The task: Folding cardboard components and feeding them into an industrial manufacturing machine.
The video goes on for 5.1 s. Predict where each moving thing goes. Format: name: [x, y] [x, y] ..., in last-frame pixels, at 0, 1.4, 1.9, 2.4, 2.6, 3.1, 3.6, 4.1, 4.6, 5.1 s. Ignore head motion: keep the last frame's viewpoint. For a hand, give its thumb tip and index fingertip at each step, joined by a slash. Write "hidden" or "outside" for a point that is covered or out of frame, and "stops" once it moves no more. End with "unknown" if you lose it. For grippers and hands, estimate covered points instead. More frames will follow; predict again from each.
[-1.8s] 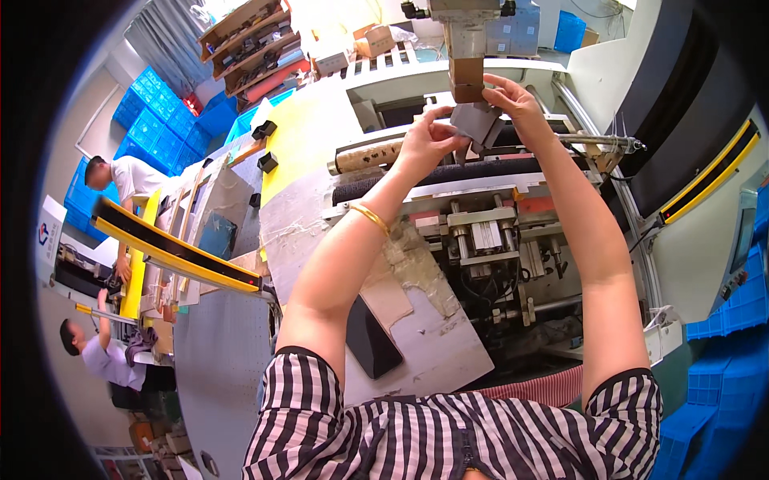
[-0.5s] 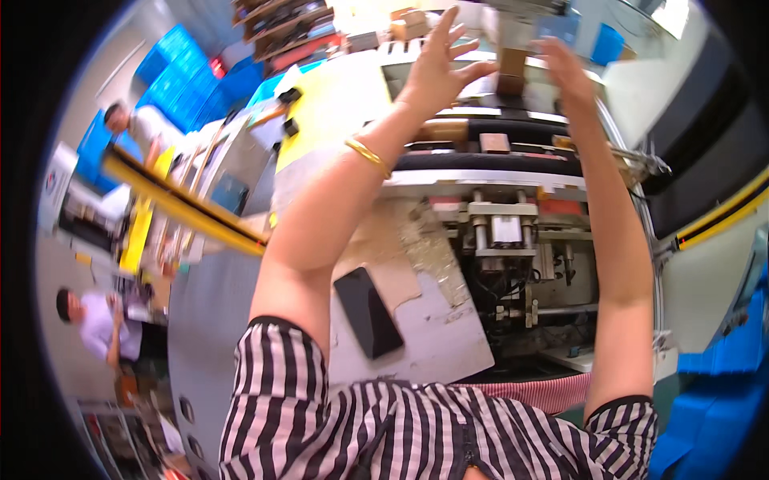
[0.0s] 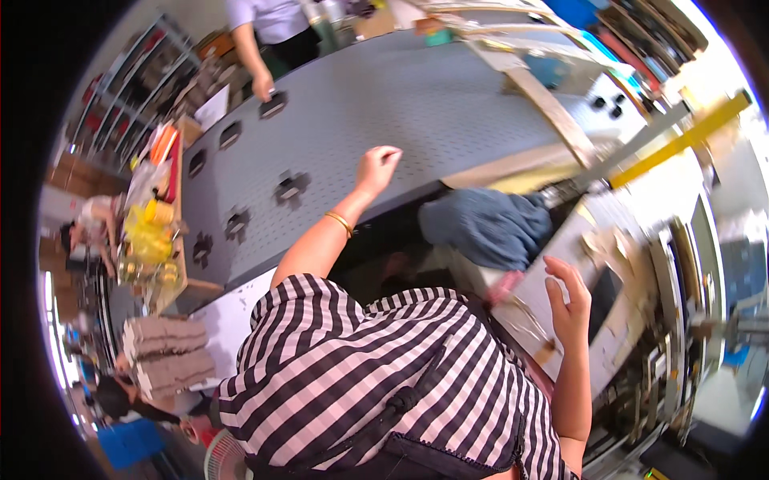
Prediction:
small black box with wrapper flaps: [291, 188] [620, 390] [656, 371] [724, 336] [727, 337] hidden hidden hidden hidden hidden
small black box with wrapper flaps: [237, 223] [237, 223] [237, 223] [237, 223] [237, 223] [237, 223] [267, 182] [254, 191] [650, 463] [714, 422]
left hand: [399, 154]/[398, 153] [618, 372]/[622, 367] [636, 363]/[655, 361] [728, 327]/[749, 314] [725, 331]/[747, 306] [483, 242]/[499, 220] [315, 193]/[312, 183] [406, 154]/[402, 159] [597, 362]/[603, 350] [654, 358]/[672, 354]
right hand: [551, 280]/[548, 263] [605, 378]/[622, 360] [648, 378]/[673, 369] [728, 339]/[740, 332] [744, 370]/[749, 357] [576, 300]/[576, 285] [525, 211]/[524, 202] [513, 262]/[507, 229] [590, 372]/[612, 353] [662, 379]/[684, 370]

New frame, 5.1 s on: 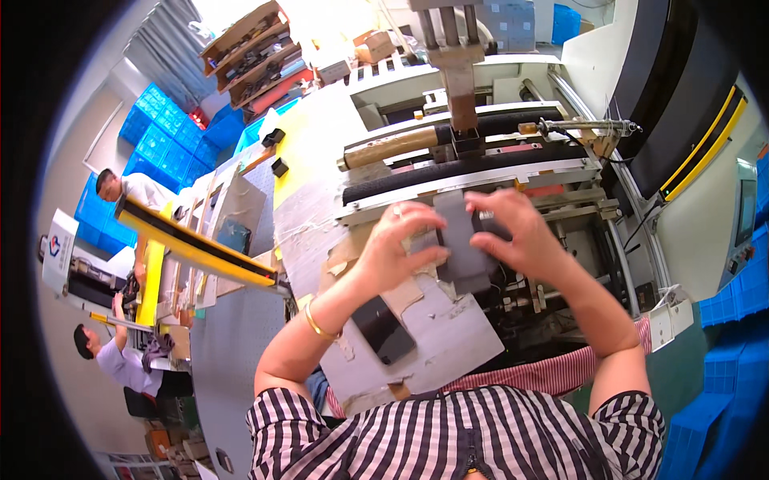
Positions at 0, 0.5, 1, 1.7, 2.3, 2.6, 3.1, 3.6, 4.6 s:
small black box with wrapper flaps: [460, 240] [465, 85] hidden hidden hidden hidden hidden hidden hidden
small black box with wrapper flaps: outside outside outside [276, 460] outside outside [453, 262] [461, 87] hidden
small black box with wrapper flaps: outside outside outside outside outside hidden hidden hidden [288, 459]
left hand: [442, 255]/[442, 226] [459, 90]/[442, 51] [268, 330]/[276, 341] [290, 455]/[289, 455] [314, 413]/[312, 405] [395, 401]/[399, 392] [437, 271]/[438, 247] [456, 88]/[436, 51] [292, 463]/[284, 462]
right hand: [477, 240]/[473, 197] [478, 72]/[477, 49] [405, 365]/[396, 362] [286, 434]/[283, 427] [352, 405]/[330, 385] [432, 385]/[418, 361] [472, 256]/[467, 217] [470, 78]/[471, 49] [299, 431]/[295, 425]

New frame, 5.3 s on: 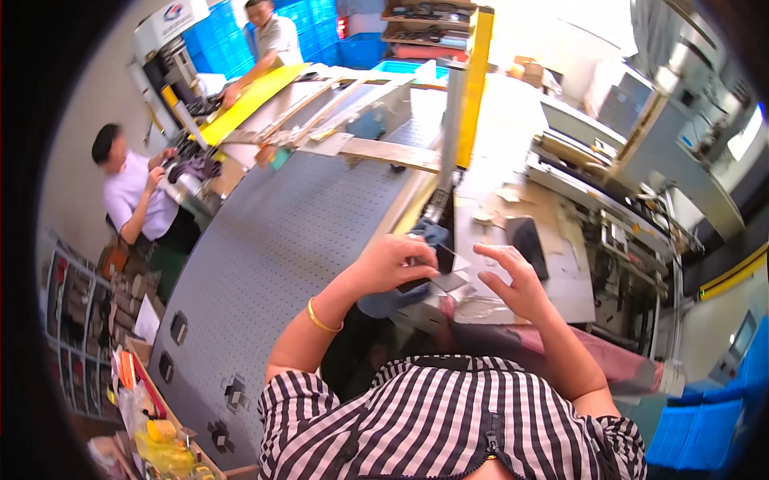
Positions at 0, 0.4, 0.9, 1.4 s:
small black box with wrapper flaps: [440, 265] [637, 297] [666, 210] [652, 157]
left hand: [432, 273]/[431, 267] [572, 294]/[573, 290] [595, 240]/[608, 222] [637, 150]/[638, 124]
right hand: [483, 275]/[478, 248] [577, 305]/[571, 284] [617, 242]/[629, 215] [642, 155]/[648, 137]

